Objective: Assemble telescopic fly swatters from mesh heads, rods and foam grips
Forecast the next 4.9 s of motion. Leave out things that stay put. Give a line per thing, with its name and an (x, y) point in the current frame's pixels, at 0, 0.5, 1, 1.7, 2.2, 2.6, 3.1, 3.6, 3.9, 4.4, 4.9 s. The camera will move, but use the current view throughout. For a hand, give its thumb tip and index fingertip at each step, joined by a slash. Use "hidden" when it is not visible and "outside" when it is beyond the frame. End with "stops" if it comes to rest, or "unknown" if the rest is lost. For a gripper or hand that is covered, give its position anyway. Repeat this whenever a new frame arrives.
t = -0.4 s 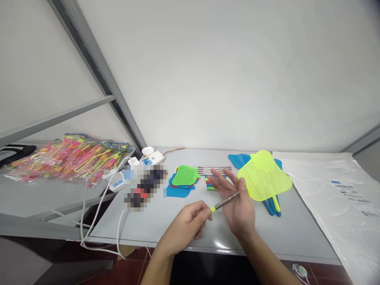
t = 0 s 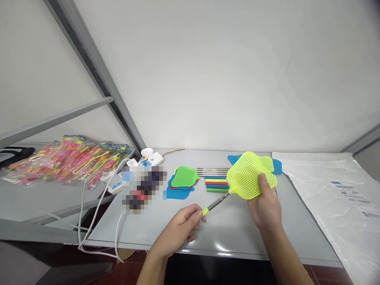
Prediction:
yellow telescopic fly swatter: (239, 184) (248, 186) (263, 163) (252, 163) (252, 167) (252, 167) (253, 168) (250, 168) stops
green foam grip: (217, 190) (217, 190) (217, 190) (217, 190) (217, 190) (217, 190) (217, 190) (217, 190) (217, 190) (220, 193) (221, 201)
left hand: (201, 210)/(203, 222) (214, 208)/(216, 224) (245, 188)/(254, 206) (224, 197)/(227, 201) (223, 198)/(226, 200) (225, 196)/(226, 198) (224, 196)/(226, 198) (208, 194)/(211, 194) (191, 194)/(195, 192) (206, 199)/(210, 197) (209, 202)/(210, 196)
right hand: (264, 173)/(258, 163) (270, 175)/(263, 165) (250, 184)/(243, 192) (258, 177)/(255, 168) (267, 179)/(265, 178) (265, 188)/(271, 195) (269, 193)/(274, 200) (246, 179)/(251, 184) (210, 167)/(213, 169) (207, 167)/(210, 169) (212, 160)/(212, 162)

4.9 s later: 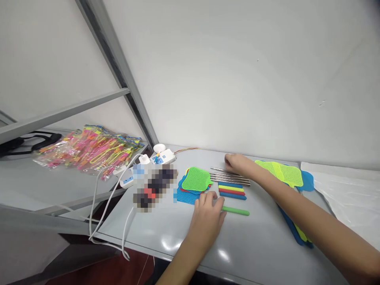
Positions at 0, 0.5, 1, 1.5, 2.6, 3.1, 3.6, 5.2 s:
green foam grip: (235, 211) (229, 214) (227, 210) (229, 215) (224, 222) (208, 223) (219, 224) (219, 227)
telescopic metal rod: (226, 171) (229, 171) (227, 159) (252, 188) (254, 206) (228, 208) (234, 201) (228, 208)
green mesh swatter head: (197, 179) (197, 179) (197, 179) (197, 179) (197, 179) (197, 179) (197, 179) (255, 172)
left hand: (222, 212)/(224, 205) (226, 215)/(228, 212) (231, 214)/(235, 215) (232, 217)/(238, 215) (207, 203)/(230, 217) (191, 192)/(207, 206) (216, 207)/(227, 222) (228, 222)/(228, 236)
right hand: (228, 164)/(227, 165) (223, 169)/(223, 172) (223, 161)/(223, 158) (247, 181)/(252, 185) (248, 195)/(249, 206) (215, 207)/(217, 220) (217, 190)/(217, 197) (259, 181)/(258, 169)

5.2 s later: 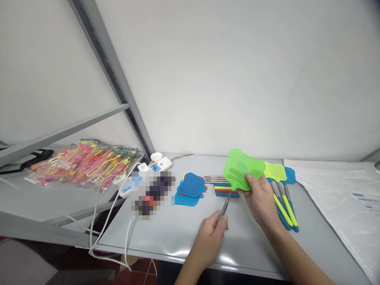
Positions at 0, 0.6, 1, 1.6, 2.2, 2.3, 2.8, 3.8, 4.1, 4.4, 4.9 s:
green foam grip: (217, 223) (217, 222) (219, 222) (218, 253) outside outside outside hidden hidden hidden (203, 222)
telescopic metal rod: (225, 207) (225, 206) (226, 207) (221, 214) (224, 247) (227, 240) (238, 236) (264, 197) (270, 187) (286, 182) (293, 194)
green mesh swatter head: (243, 169) (244, 171) (247, 172) (244, 174) (233, 193) (240, 187) (270, 171) (349, 126) (350, 124) outside hidden
left hand: (225, 216)/(226, 229) (225, 216)/(225, 230) (227, 215)/(226, 230) (223, 222)/(220, 239) (227, 226)/(233, 244) (230, 231)/(235, 253) (235, 246)/(236, 274) (218, 247)/(213, 272) (222, 230)/(219, 252) (217, 225)/(209, 241) (209, 218)/(204, 229)
right hand: (246, 175)/(245, 166) (248, 178)/(250, 164) (250, 179)/(253, 164) (247, 182)/(249, 166) (227, 219)/(214, 220) (235, 208)/(223, 212) (248, 209)/(238, 219) (281, 173)/(271, 180) (262, 188)/(252, 195) (291, 174)/(281, 181) (299, 181)/(305, 196)

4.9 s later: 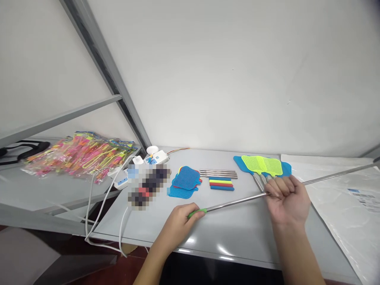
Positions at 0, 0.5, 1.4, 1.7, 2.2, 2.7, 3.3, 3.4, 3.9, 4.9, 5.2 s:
green foam grip: (195, 213) (200, 202) (159, 210) (168, 209) (186, 212) (191, 204) (232, 206) (234, 207) (285, 198) (277, 192) (279, 199)
telescopic metal rod: (285, 188) (286, 184) (216, 195) (211, 193) (209, 201) (210, 194) (223, 187) (226, 189) (275, 177) (271, 178) (270, 181)
green mesh swatter head: hidden hidden (288, 174) (273, 173) (251, 182) (244, 180) (208, 155) (209, 154) (262, 150) (261, 159) (258, 161)
left hand: (201, 210)/(196, 220) (209, 199)/(205, 209) (171, 209)/(170, 215) (179, 206)/(178, 214) (199, 207)/(197, 218) (201, 201)/(201, 206) (222, 188)/(225, 187) (224, 180)/(232, 184) (236, 179)/(240, 187) (239, 195)/(236, 203) (215, 192)/(214, 199)
right hand: (292, 175)/(297, 190) (261, 175)/(261, 192) (288, 176)/(272, 170) (265, 176)/(264, 165) (239, 189)/(232, 179) (230, 186)/(222, 181) (229, 203)/(221, 198) (231, 204)/(222, 197) (277, 192)/(279, 193) (277, 188)/(278, 188) (249, 185)/(248, 183)

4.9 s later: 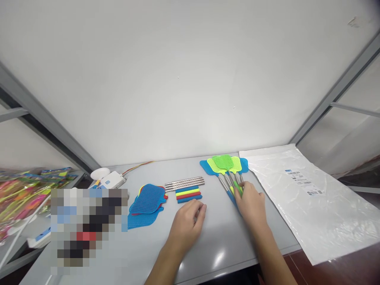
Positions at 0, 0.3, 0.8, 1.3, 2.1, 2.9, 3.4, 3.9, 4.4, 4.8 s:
green foam grip: (239, 191) (242, 200) stops
blue foam grip: (189, 199) (189, 199) (189, 199) (189, 199) (179, 231) (183, 233) (185, 230) (177, 233) (167, 237) (169, 238)
telescopic metal rod: (183, 180) (183, 180) (166, 191) (169, 176) (175, 213) hidden hidden hidden (73, 283) (83, 283)
left hand: (204, 208)/(203, 217) (179, 212)/(179, 221) (160, 226)/(164, 233) (172, 216)/(177, 210) (183, 232)/(183, 228) (183, 234)/(186, 226) (182, 234)/(189, 236) (168, 238)/(175, 251) (156, 230)/(172, 243) (152, 232)/(162, 261)
right hand: (238, 188)/(240, 186) (214, 193)/(214, 190) (177, 183)/(179, 185) (178, 172)/(179, 172) (210, 166)/(209, 189) (180, 191)/(185, 216) (169, 203)/(166, 228) (155, 196)/(163, 234) (160, 182)/(168, 212) (177, 180)/(177, 213)

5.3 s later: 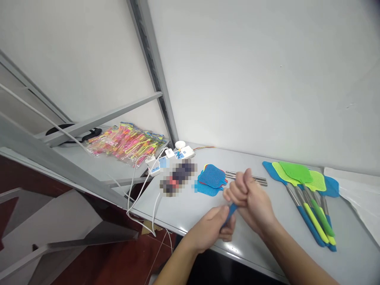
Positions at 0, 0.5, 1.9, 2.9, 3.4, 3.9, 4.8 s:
blue foam grip: (230, 214) (203, 219) hidden (221, 237) (223, 244) stops
telescopic metal rod: (240, 194) (201, 188) (231, 191) (239, 196) (244, 204) (244, 202) (241, 206)
blue mesh swatter head: (213, 176) (207, 175) (251, 162) (258, 163) (262, 170) (271, 167) (270, 169)
left hand: (227, 202)/(231, 226) (207, 194)/(208, 199) (234, 196)/(233, 209) (238, 202)/(237, 219) (244, 211)/(243, 230) (244, 211)/(244, 229) (238, 212)/(240, 237)
right hand: (252, 169)/(245, 194) (205, 182)/(206, 167) (262, 164)/(262, 165) (268, 166)/(269, 164) (268, 173)/(270, 179) (274, 171)/(275, 182) (271, 173)/(270, 181)

